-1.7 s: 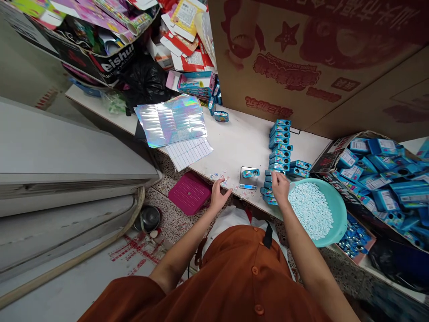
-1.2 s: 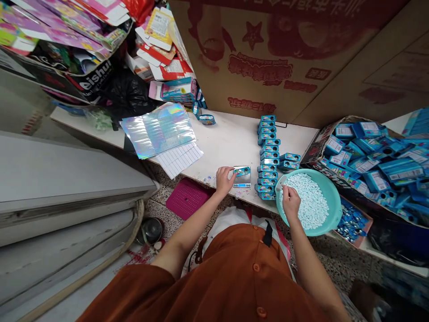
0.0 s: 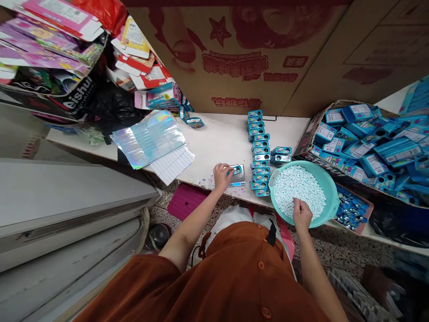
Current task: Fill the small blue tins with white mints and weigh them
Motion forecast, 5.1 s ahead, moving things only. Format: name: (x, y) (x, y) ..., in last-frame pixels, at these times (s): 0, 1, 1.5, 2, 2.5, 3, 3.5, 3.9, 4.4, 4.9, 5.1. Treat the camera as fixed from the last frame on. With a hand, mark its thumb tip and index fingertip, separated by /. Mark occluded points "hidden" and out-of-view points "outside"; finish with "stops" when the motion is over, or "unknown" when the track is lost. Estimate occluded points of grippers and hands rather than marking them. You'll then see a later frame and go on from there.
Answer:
small blue mint tin: (235, 170) (193, 129) (191, 129) (191, 129) (191, 129) (191, 129) (191, 129) (191, 129) (191, 129) (190, 118) (187, 111)
blue candy packet: (194, 123) (194, 123) (194, 123) (194, 123) (193, 119) (194, 118) (178, 120) (147, 67) (158, 71) stops
left hand: (233, 170)/(233, 170) (193, 130)/(194, 125) (195, 115)/(190, 109) (194, 120)/(191, 114) (194, 120)/(187, 110) (197, 124)/(189, 112) (177, 126)/(176, 111) (152, 82)/(150, 66) (179, 98)/(166, 78) (186, 120)/(190, 117) (184, 112)/(188, 107)

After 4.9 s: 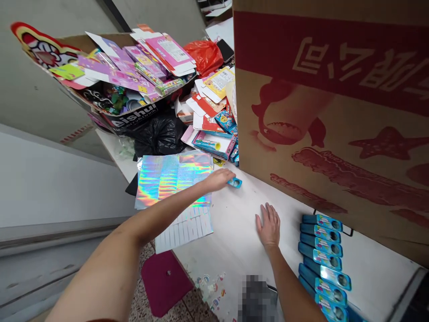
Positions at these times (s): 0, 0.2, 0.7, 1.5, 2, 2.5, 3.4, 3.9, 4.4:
small blue mint tin: (234, 182) (234, 172) stops
stack of holographic and white label sheets: (176, 188) (176, 188) (176, 188) (164, 191) (155, 194) (169, 204) (192, 220) (74, 131) (171, 96)
left hand: (228, 183)/(235, 181) (231, 172)/(237, 167) (213, 219)/(209, 203) unknown

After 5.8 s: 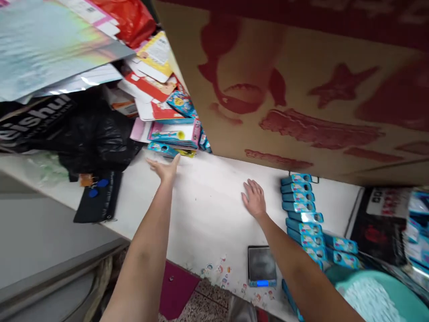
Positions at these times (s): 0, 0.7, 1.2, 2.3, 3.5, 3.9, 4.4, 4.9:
small blue mint tin: hidden outside outside (278, 307) (273, 279) (271, 279) (273, 277) (272, 273)
left hand: (180, 155)/(154, 153) (318, 299)/(307, 272) outside/(309, 316) (269, 312)/(274, 295) (262, 299)/(255, 273) (268, 296)/(262, 271) (276, 294)/(273, 269) (271, 285)/(271, 269)
right hand: (244, 193)/(244, 183) outside/(365, 318) outside outside outside outside outside outside

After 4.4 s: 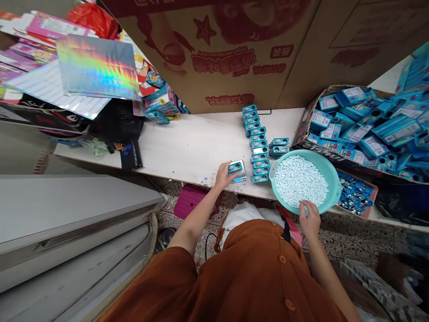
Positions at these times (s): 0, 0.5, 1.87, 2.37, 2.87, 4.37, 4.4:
small blue mint tin: (235, 167) (236, 167) (176, 155) (153, 124) stops
small blue mint tin: (259, 179) (259, 179) (259, 179) (259, 179) (259, 179) (233, 168) (233, 168)
left hand: (237, 174)/(233, 162) (235, 172)/(233, 163) (180, 156)/(171, 154) (150, 125)/(146, 122) (167, 130)/(151, 128) (232, 175)/(228, 162) (232, 176)/(226, 162)

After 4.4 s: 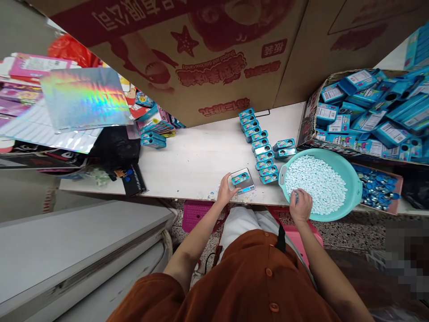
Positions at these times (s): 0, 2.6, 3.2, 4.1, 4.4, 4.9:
small blue mint tin: (239, 179) (153, 149) stops
small blue mint tin: (269, 179) (269, 179) (269, 179) (271, 185) (235, 164) (232, 162)
small blue mint tin: (267, 171) (267, 171) (267, 171) (270, 178) (233, 157) (232, 154)
left hand: (239, 187)/(231, 174) (162, 151)/(145, 147) (269, 184)/(266, 172) (266, 189)/(269, 180) (238, 170)/(233, 162) (234, 163)/(229, 157)

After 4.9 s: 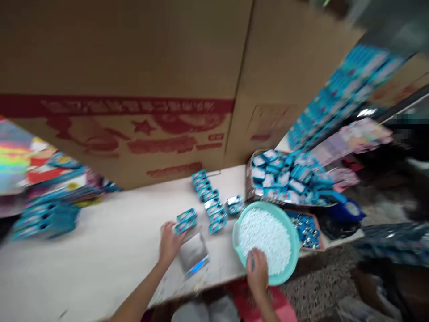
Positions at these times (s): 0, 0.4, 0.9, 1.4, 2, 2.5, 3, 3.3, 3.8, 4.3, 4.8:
small blue mint tin: (186, 225) (185, 226) (190, 249) (196, 247) (196, 247) (195, 248) (243, 248) (255, 247) (245, 241) (194, 250) (193, 245)
left hand: (189, 226)/(182, 220) (186, 228)/(182, 222) (190, 255)/(186, 244) (192, 268)/(180, 250) (187, 290)/(175, 272) (195, 265)/(183, 251) (235, 256)/(243, 242) (248, 251)/(261, 243) (245, 247)/(246, 235) (197, 254)/(190, 246) (192, 261)/(179, 246)
right hand: (252, 255)/(250, 248) (253, 251)/(251, 246) (254, 252)/(252, 249) (254, 252)/(253, 248) (254, 252)/(253, 249) (254, 252)/(253, 249) (264, 229)/(254, 228) (262, 232)/(259, 230) (266, 232)/(267, 233) (266, 237)/(265, 244) (267, 242)/(267, 248)

